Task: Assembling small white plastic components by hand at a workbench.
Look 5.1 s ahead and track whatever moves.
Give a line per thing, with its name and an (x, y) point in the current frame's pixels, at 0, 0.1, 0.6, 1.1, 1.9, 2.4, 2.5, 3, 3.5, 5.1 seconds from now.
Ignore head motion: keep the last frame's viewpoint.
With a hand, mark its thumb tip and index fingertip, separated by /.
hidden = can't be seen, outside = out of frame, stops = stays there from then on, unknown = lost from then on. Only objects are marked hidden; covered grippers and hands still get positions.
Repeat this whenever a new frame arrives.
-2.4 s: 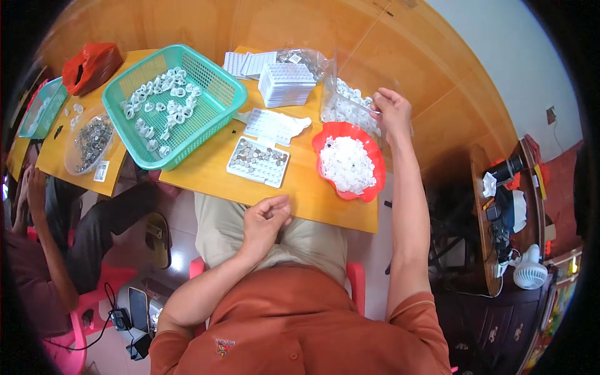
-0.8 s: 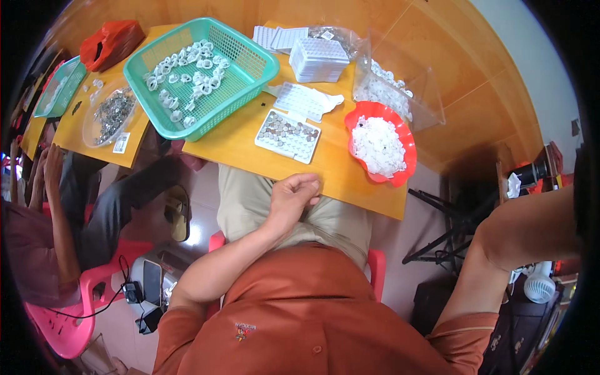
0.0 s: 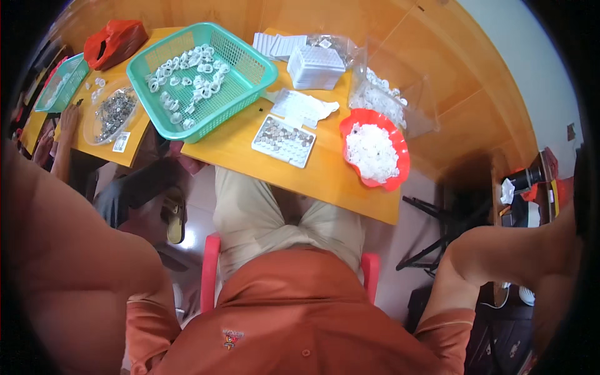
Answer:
left hand: (195, 200)/(162, 107) (190, 181)/(152, 79) unknown
right hand: (476, 140)/(453, 107) (493, 127)/(471, 92) unknown

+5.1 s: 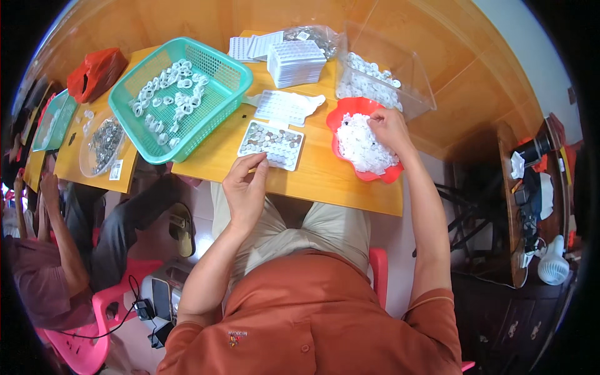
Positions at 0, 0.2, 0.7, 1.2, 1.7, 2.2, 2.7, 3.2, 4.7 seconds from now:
white plastic ring housing: hidden hidden hidden hidden (196, 98) (212, 94) (263, 142) (270, 153) (268, 159)
left hand: (264, 163)/(265, 155) (260, 161)/(260, 152) (255, 156)/(254, 150) (269, 161)/(269, 154) (272, 160)/(272, 151) (251, 153)/(250, 146) (257, 155)/(255, 144) (265, 158)/(263, 150) (267, 163)/(265, 153)
right hand: (372, 122)/(374, 120) (376, 123)/(377, 121) (325, 104)/(324, 99) (207, 102)/(199, 95) (209, 98)/(204, 97) (218, 93)/(220, 91) (272, 141)/(268, 136) (281, 151)/(276, 146) (303, 146)/(303, 145)

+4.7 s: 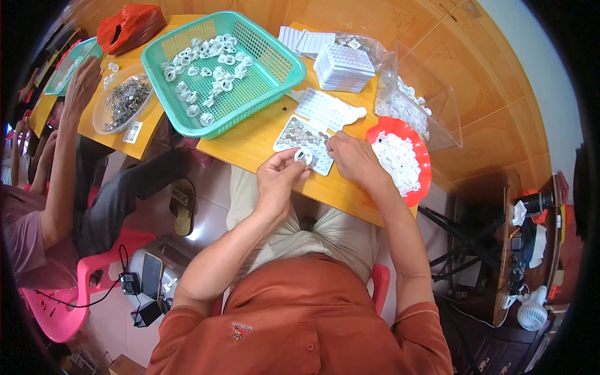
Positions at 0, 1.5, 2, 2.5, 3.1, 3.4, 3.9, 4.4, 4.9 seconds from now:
white plastic ring housing: (303, 157) (306, 160) (308, 161) (313, 161) (315, 163) (316, 165) (313, 165) (311, 167) (308, 164)
left hand: (302, 162)/(300, 152) (307, 166)/(306, 156) (308, 168)/(306, 158) (311, 167)/(310, 157) (314, 169)/(314, 159) (316, 170)/(315, 160) (314, 170)/(312, 161) (310, 170)/(307, 161) (306, 167)/(305, 160)
right hand: (337, 152)/(336, 151) (317, 169)/(316, 166) (317, 165)/(316, 159) (320, 163)/(321, 159) (325, 166)/(324, 161) (328, 167)/(326, 162) (325, 169)/(323, 163) (324, 168)/(322, 163) (337, 147)/(337, 142)

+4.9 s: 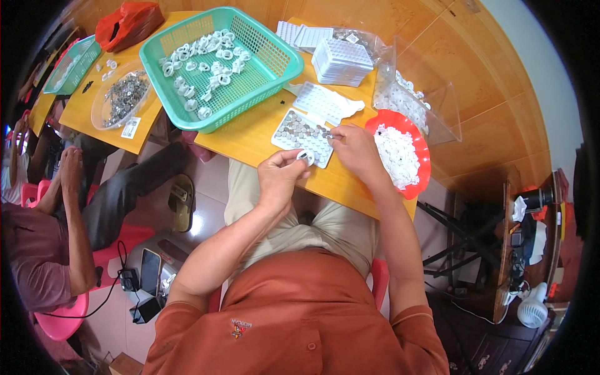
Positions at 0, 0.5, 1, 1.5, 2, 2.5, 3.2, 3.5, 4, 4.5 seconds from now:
right hand: (335, 141)/(336, 136) (332, 140)/(334, 140) (333, 141)/(332, 141) (329, 143)/(326, 137) (318, 160)/(316, 151) (314, 162)/(313, 157) (316, 161)/(315, 161) (317, 160)/(318, 158) stops

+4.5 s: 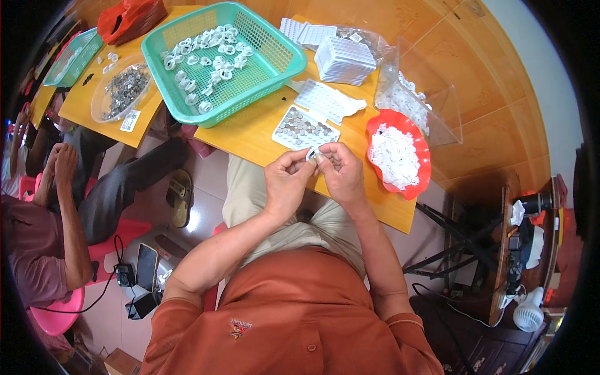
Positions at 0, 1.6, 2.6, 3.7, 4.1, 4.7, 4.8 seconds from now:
white plastic ring housing: (313, 155) (319, 155) (320, 162) (321, 166) stops
left hand: (313, 161)/(311, 151) (315, 161)/(316, 152) (318, 166)/(316, 156) (320, 169)/(319, 160) stops
right hand: (321, 157)/(321, 153) (325, 162)/(322, 151) (345, 162)/(343, 152) (377, 158)/(379, 151) stops

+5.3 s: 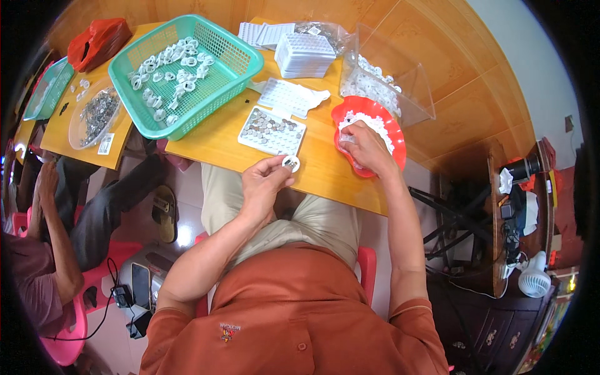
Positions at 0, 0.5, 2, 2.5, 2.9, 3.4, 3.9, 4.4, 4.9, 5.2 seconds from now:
white plastic ring housing: (291, 164) (291, 164) (296, 167) (295, 167) (296, 167) (298, 166) (300, 167) (303, 168) stops
small white plastic cap: hidden hidden (354, 137) (334, 149) (326, 155) (307, 169) stops
left hand: (287, 168)/(287, 158) (289, 168)/(288, 159) (293, 172)/(293, 162) (294, 172)/(294, 162) (294, 171)/(294, 161) (296, 171)/(297, 161) (298, 173)/(299, 161) (299, 174)/(300, 162) stops
right hand: (346, 143)/(348, 138) (349, 138)/(350, 136) (355, 138)/(353, 131) (336, 152)/(333, 143) (327, 158)/(322, 151) (314, 170)/(308, 163) (311, 169)/(310, 165) stops

